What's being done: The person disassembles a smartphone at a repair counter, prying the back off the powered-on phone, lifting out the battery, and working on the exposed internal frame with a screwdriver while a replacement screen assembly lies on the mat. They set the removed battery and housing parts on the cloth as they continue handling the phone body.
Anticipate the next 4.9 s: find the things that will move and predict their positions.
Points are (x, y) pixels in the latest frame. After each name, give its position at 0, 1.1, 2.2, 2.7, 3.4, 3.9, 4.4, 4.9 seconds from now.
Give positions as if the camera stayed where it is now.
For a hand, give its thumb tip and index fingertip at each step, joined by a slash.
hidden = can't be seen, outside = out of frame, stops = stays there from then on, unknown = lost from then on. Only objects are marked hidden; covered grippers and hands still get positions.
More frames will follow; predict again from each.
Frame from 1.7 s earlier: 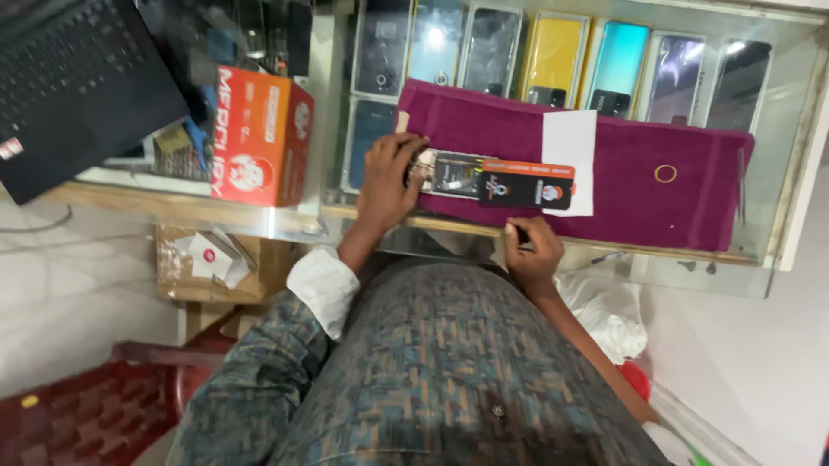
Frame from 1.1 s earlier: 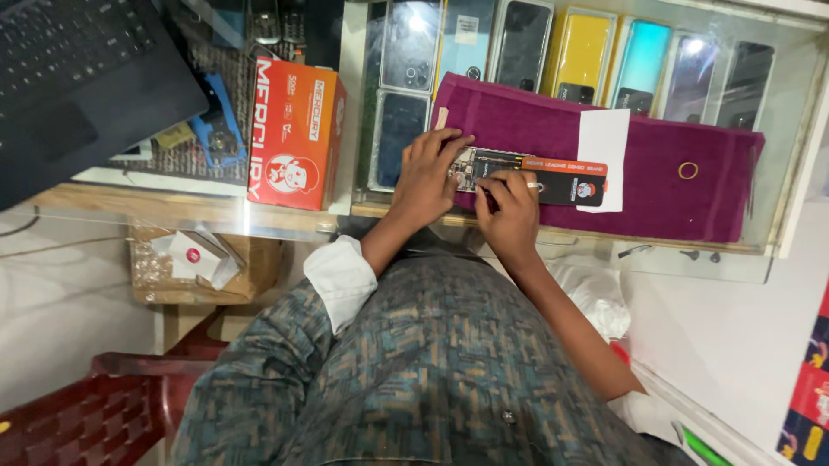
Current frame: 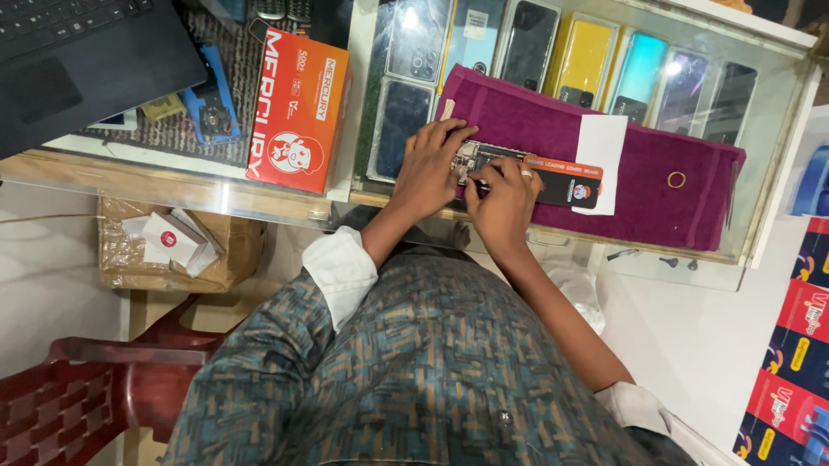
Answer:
replacement screen with green backing: (560, 183) (560, 183) (560, 183) (560, 183) (551, 183) (618, 201) (586, 223) (567, 226)
left hand: (454, 174)/(473, 127) (451, 174)/(466, 127) (443, 174)/(461, 124) (440, 177)/(461, 126) (454, 180)/(467, 131) (509, 140)/(511, 105) (665, 205)/(668, 189) (602, 201)/(598, 192)
right hand: (469, 183)/(476, 178) (467, 182)/(469, 175) (455, 175)/(468, 168) (454, 181)/(462, 167) (546, 217)/(554, 164) (658, 234)/(649, 177) (657, 231)/(584, 201) (600, 230)/(578, 222)

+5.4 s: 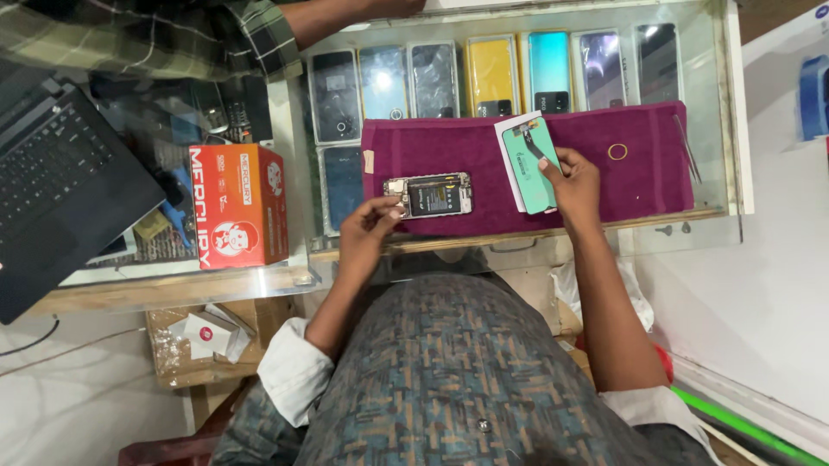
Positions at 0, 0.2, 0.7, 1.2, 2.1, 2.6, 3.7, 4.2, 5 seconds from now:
opened smartphone body: (427, 195) (427, 195) (424, 199) (419, 205) (415, 220) (412, 233) (424, 226) (428, 226) (414, 215)
black phone battery: (434, 197) (434, 197) (431, 199) (428, 205) (427, 231) (428, 245) (430, 243) (431, 246) (421, 223)
left hand: (396, 212)/(397, 200) (385, 220)/(385, 207) (382, 230)/(381, 216) (374, 237)/(373, 223) (397, 208)/(413, 206) (404, 219)/(409, 210) (416, 221)/(414, 221) (424, 222)/(423, 226) (388, 186)/(391, 207)
right hand: (541, 158)/(542, 149) (548, 165)/(559, 148) (438, 226)/(437, 171) (439, 231)/(418, 173) (429, 226)/(434, 185) (424, 213)/(411, 197) (432, 207)/(418, 193) (436, 204)/(438, 186) (452, 224)/(442, 219)

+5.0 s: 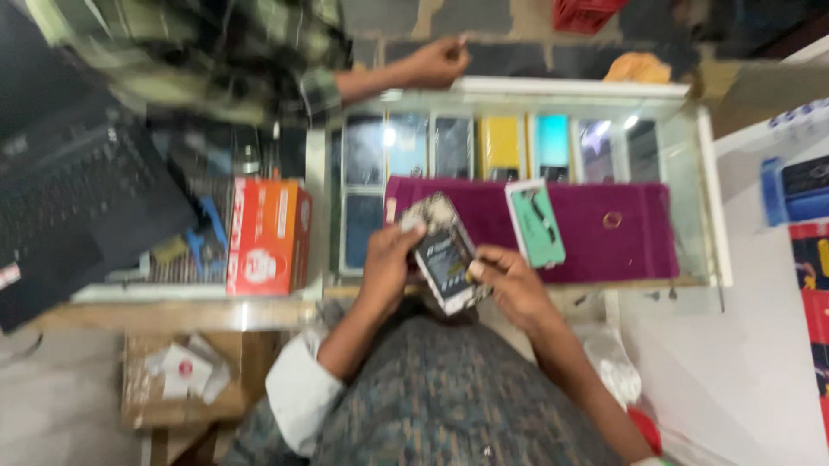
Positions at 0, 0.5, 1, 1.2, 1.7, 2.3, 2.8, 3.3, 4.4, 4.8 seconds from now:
left hand: (422, 226)/(421, 246) (425, 219)/(439, 229) (411, 212)/(421, 226) (414, 211)/(424, 227) (425, 224)/(436, 222) (423, 239)/(433, 230) (425, 245)/(435, 233) (442, 254)/(444, 244) (442, 248)/(445, 250) (440, 249)/(437, 227)
right hand: (475, 266)/(464, 261) (496, 272)/(481, 261) (491, 290)/(476, 287) (496, 292)/(484, 291) (501, 296)/(488, 295) (498, 299)/(486, 298) (495, 288)/(482, 276) (463, 226)/(468, 217) (456, 224)/(457, 216) (455, 227)/(456, 219)

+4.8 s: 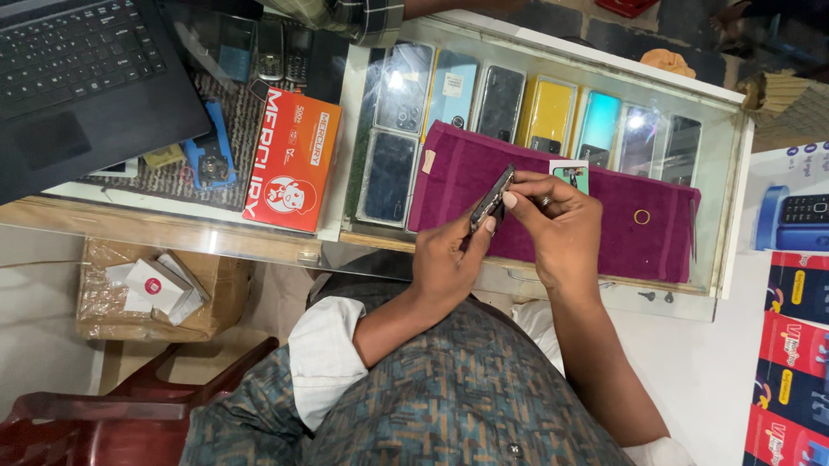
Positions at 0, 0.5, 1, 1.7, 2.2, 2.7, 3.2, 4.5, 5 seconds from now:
opened smartphone body: (490, 211) (496, 218) (497, 221) (496, 227) (480, 233) (482, 238) (472, 233) (468, 225) (463, 229)
black phone battery: (494, 223) (498, 229) (501, 235) (501, 243) (482, 243) (486, 247) (476, 243) (473, 234) (468, 238)
thin black flex cable: hidden hidden hidden hidden (500, 235) (509, 241) (501, 236) (507, 211) (507, 211)
left hand: (491, 220)/(492, 194) (498, 232)/(502, 198) (492, 218)/(488, 227) (489, 217)/(491, 219) (457, 207)/(466, 216) (466, 210)/(474, 218) (458, 205)/(466, 214) (448, 202)/(456, 207) (434, 187)/(453, 194)
right hand: (508, 197)/(512, 188) (515, 199)/(518, 198) (528, 208)/(528, 193) (535, 230)/(548, 199) (528, 279)/(529, 265) (536, 289)/(523, 272) (513, 285)/(511, 268) (511, 251)/(495, 235) (502, 253)/(486, 237)

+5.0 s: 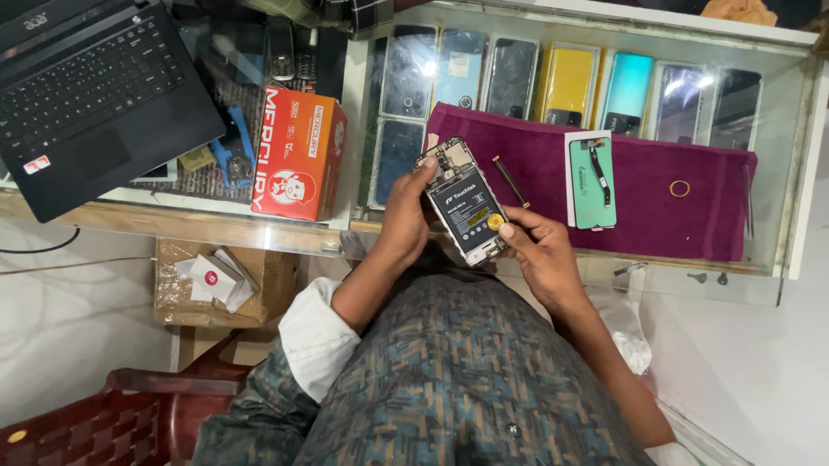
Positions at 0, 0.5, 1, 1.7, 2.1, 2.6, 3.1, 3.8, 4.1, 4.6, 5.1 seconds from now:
opened smartphone body: (464, 202) (456, 181) (443, 186) (450, 193) (452, 192) (452, 196) (456, 196) (449, 192) (450, 184) stops
black phone battery: (469, 211) (462, 190) (448, 193) (455, 196) (458, 198) (463, 202) (492, 192) (546, 209) (535, 215) (519, 232) (490, 220)
left hand: (429, 160)/(452, 167) (413, 142)/(477, 125) (405, 147)/(462, 136) (425, 155)/(471, 152) (429, 155)/(471, 149) (432, 157)/(469, 151) (435, 161)/(479, 151) (449, 171)/(456, 172) (449, 163)/(436, 173) (475, 179)/(481, 198) (495, 203)/(504, 217)
right hand: (505, 225)/(491, 210) (499, 209)/(487, 195) (484, 230)/(488, 217) (468, 248)/(456, 231) (469, 249)/(456, 237) (474, 246)/(472, 237) (506, 220)/(510, 207) (569, 227)/(581, 207) (567, 227)/(583, 199) (548, 197)/(546, 179) (518, 198)/(515, 189)

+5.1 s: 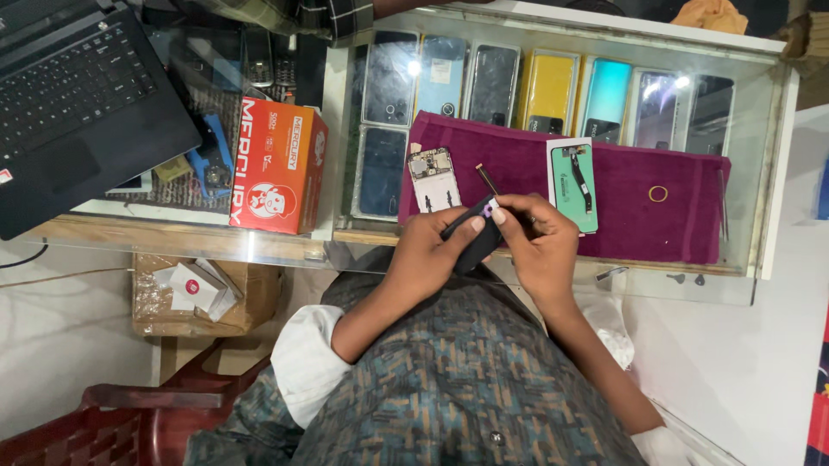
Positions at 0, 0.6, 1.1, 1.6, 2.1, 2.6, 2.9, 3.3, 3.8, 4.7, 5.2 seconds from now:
black phone battery: (474, 234) (477, 241) (482, 241) (478, 242) (478, 246) (474, 245) (484, 247) (484, 257) (442, 252) (473, 254) (475, 259)
left hand: (479, 219)/(488, 231) (483, 228)/(482, 236) (488, 229)/(480, 242) (485, 235)/(474, 245) (486, 243)/(478, 252) (477, 239)/(473, 247) (489, 241)/(481, 246) (493, 247)/(492, 263) (439, 236)/(456, 244) (482, 251)/(482, 240) (486, 254)/(479, 252)
right hand: (502, 213)/(498, 203) (498, 197)/(497, 211) (503, 193)/(496, 207) (495, 206)/(494, 209) (496, 222)/(509, 224) (491, 224)/(495, 223) (503, 216)/(515, 221) (513, 216)/(517, 226) (653, 210)/(633, 237) (500, 237)/(507, 222) (498, 236)/(506, 226)

